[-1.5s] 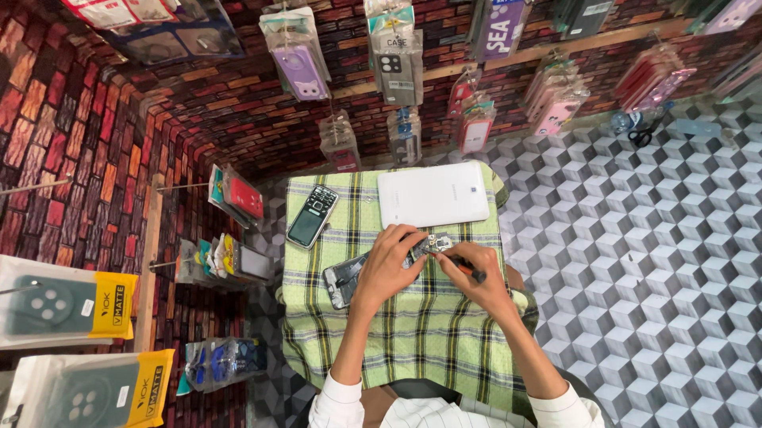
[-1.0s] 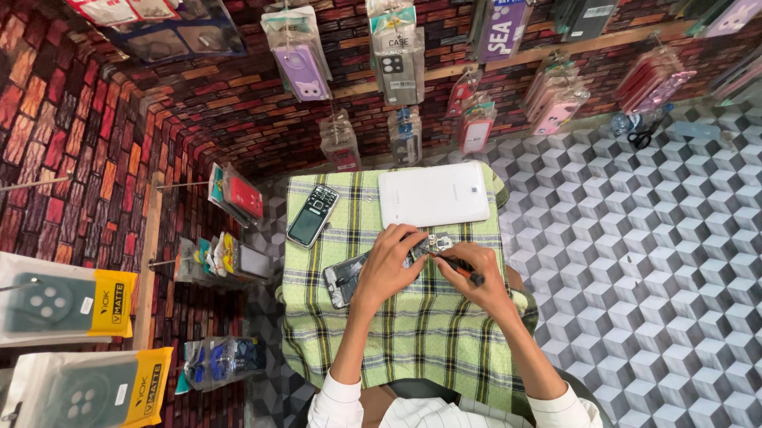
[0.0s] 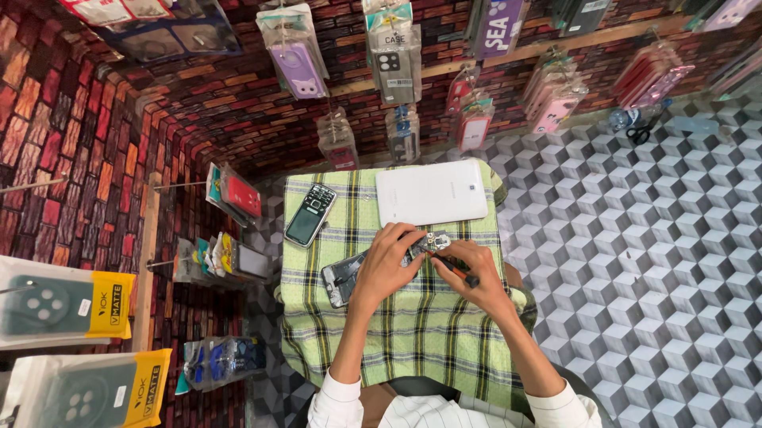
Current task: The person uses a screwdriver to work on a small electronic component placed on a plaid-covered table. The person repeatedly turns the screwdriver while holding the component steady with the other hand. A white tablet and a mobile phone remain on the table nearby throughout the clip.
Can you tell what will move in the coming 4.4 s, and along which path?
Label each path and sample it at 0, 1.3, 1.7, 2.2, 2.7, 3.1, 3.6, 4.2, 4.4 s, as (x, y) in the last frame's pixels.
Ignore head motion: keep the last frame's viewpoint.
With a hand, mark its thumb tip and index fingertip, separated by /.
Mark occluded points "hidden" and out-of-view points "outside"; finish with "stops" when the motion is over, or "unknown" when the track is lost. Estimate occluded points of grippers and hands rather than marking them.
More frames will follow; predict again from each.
black and orange screwdriver: (460, 270) (459, 270) (460, 270) (459, 270) (460, 270) (476, 255) (467, 253) stops
right hand: (434, 262)/(439, 255) (434, 260)/(439, 259) (435, 260)/(442, 262) (433, 264)/(441, 260) (434, 263)/(437, 257) (450, 251)/(449, 241) (445, 247)/(444, 239) (445, 248)/(444, 248) (445, 248)/(445, 249)

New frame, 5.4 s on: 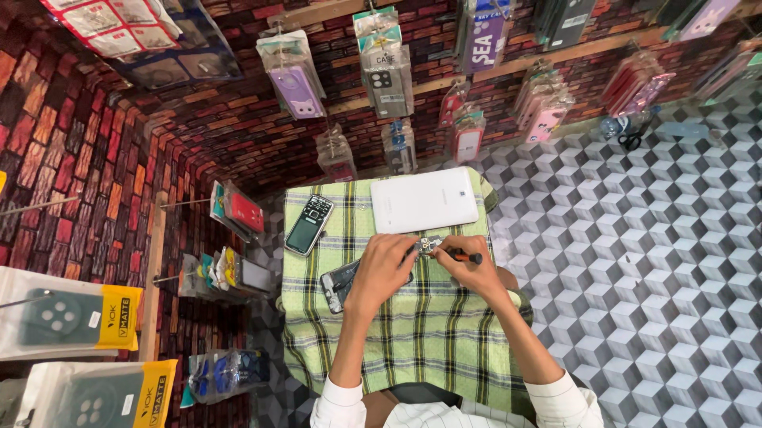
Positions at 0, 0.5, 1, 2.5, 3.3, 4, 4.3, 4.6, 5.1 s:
left hand: (414, 251)/(415, 237) (493, 426)/(511, 425) (433, 259)/(439, 254) (427, 237)/(432, 232) (479, 413)/(520, 399) (419, 264)/(412, 237) stops

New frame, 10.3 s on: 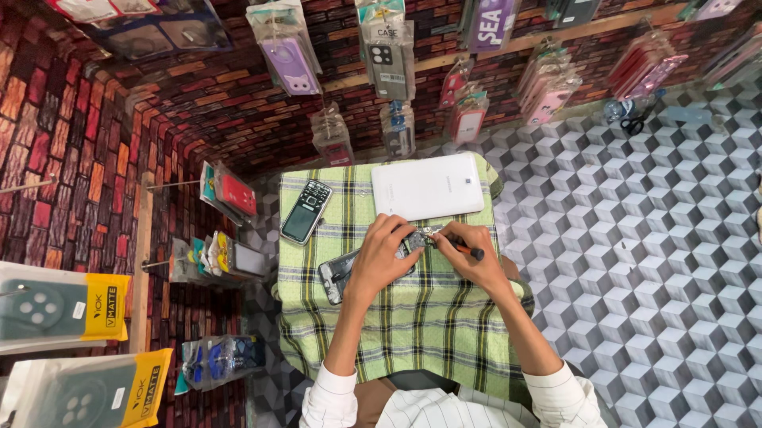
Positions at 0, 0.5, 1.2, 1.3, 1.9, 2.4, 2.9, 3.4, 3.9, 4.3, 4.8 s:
right hand: (436, 236)/(440, 240) (435, 237)/(439, 239) (433, 238)/(434, 236) (433, 239)/(434, 236) (432, 239)/(431, 233) (427, 241)/(427, 234) (432, 234)/(431, 232) (431, 235)/(429, 231) stops

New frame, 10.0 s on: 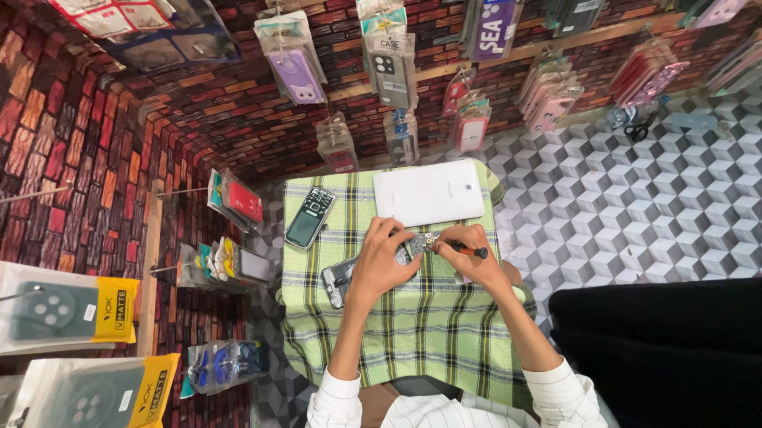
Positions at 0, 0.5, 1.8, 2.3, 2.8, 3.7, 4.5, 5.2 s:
black and orange screwdriver: (466, 250) (466, 251) (463, 253) (459, 254) (457, 254) (454, 253) (451, 254) (457, 252)
right hand: (441, 245)/(437, 246) (441, 247)/(440, 248) (436, 251)/(434, 251) (432, 252)/(429, 251) (431, 250)/(428, 248) (426, 250)/(423, 245) (423, 252)/(422, 243) (433, 244)/(429, 239)

